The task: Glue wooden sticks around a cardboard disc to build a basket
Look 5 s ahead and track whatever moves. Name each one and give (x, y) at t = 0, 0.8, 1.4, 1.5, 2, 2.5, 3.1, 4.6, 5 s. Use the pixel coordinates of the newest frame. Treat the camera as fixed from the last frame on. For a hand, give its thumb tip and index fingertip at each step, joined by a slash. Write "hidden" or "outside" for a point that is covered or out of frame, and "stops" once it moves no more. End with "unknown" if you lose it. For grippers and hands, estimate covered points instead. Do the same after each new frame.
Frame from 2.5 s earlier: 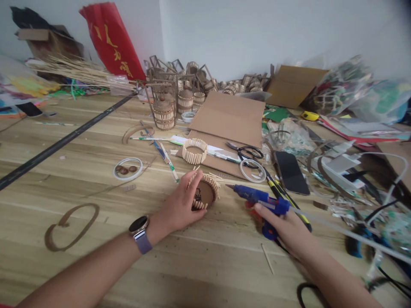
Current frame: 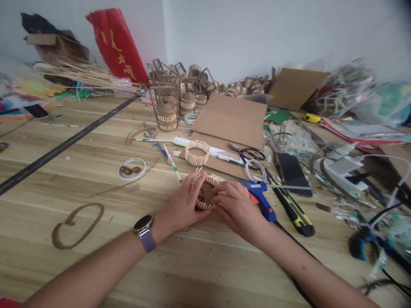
blue hot glue gun: (258, 192) (258, 192) (258, 192) (258, 192) (253, 190) (260, 190) (251, 215) (243, 220) (243, 220)
left hand: (208, 207)/(207, 173) (213, 216)/(209, 174) (208, 208)/(208, 173) (208, 208)/(209, 173) (205, 209)/(206, 172) stops
right hand: (216, 203)/(213, 207) (213, 203)/(211, 207) (213, 203)/(210, 206) (213, 204)/(209, 206) (254, 196)/(257, 194) (259, 202)/(264, 205) (244, 224)/(240, 224) (235, 227)/(237, 225) (236, 227)/(236, 223)

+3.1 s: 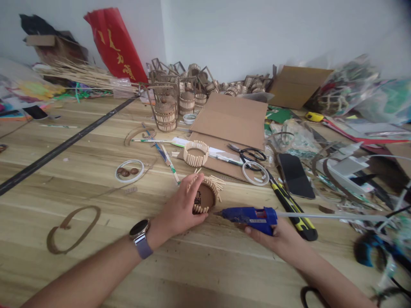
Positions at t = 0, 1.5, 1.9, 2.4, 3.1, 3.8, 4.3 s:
blue hot glue gun: (250, 218) (242, 224) (242, 224) (241, 224) (269, 199) (257, 192) (257, 192)
right hand: (243, 227)/(239, 227) (235, 230)/(236, 228) (235, 231)/(236, 226) (235, 230)/(237, 231) (259, 201)/(262, 209) (229, 196)/(228, 200) (233, 201)/(227, 198)

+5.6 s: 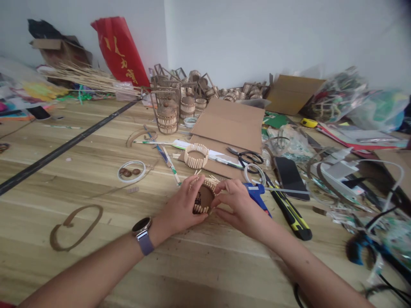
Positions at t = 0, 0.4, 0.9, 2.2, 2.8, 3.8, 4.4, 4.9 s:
blue hot glue gun: (255, 192) (255, 192) (255, 192) (255, 192) (251, 192) (244, 213) (240, 216) (238, 216)
left hand: (204, 211)/(205, 176) (204, 211)/(206, 176) (204, 210)/(206, 176) (203, 208)/(199, 173) stops
right hand: (217, 208)/(213, 209) (212, 206)/(210, 208) (211, 205)/(210, 207) (220, 192)/(218, 189) (250, 202)/(256, 206) (238, 223)/(235, 222) (235, 225)/(228, 223) (233, 224)/(229, 225)

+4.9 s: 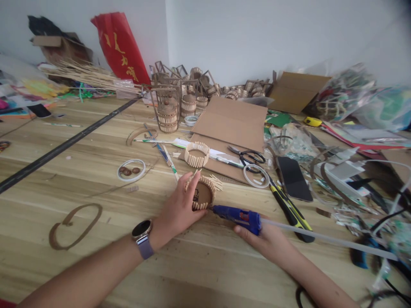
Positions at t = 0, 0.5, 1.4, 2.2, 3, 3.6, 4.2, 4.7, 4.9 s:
blue hot glue gun: (239, 216) (239, 216) (240, 217) (258, 193) stops
short wooden stick: hidden hidden hidden hidden hidden (225, 175) (212, 203) hidden hidden
right hand: (234, 225)/(229, 225) (234, 224)/(228, 222) (235, 223)/(230, 218) (265, 193)/(267, 201) (218, 182)/(218, 184) (225, 176)/(220, 175) (214, 200)/(210, 206) (210, 203)/(207, 206) (208, 202)/(207, 205)

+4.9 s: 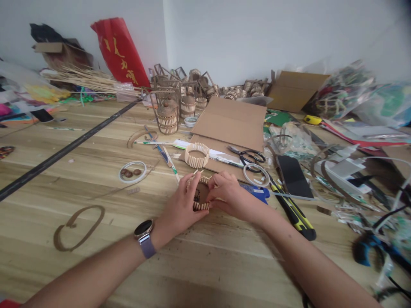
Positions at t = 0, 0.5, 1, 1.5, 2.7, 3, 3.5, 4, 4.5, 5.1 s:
blue hot glue gun: (258, 193) (258, 193) (258, 193) (256, 195) (253, 212) (248, 216) (241, 218) stops
right hand: (209, 202)/(208, 205) (209, 197)/(210, 200) (215, 201)/(211, 192) (255, 201)/(264, 213) (246, 221)/(243, 222) (239, 224)/(234, 219) (233, 223)/(235, 225) (232, 223)/(233, 221) stops

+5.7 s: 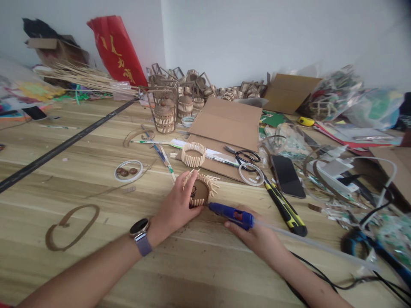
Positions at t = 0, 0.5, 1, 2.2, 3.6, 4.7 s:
blue hot glue gun: (233, 215) (233, 215) (263, 196) (253, 188) stops
short wooden stick: hidden hidden hidden (215, 197) (207, 206) hidden
right hand: (226, 221)/(228, 220) (226, 221)/(229, 222) (250, 199)/(249, 203) (225, 198)/(223, 202) (209, 203)/(207, 205) (210, 197)/(209, 189)

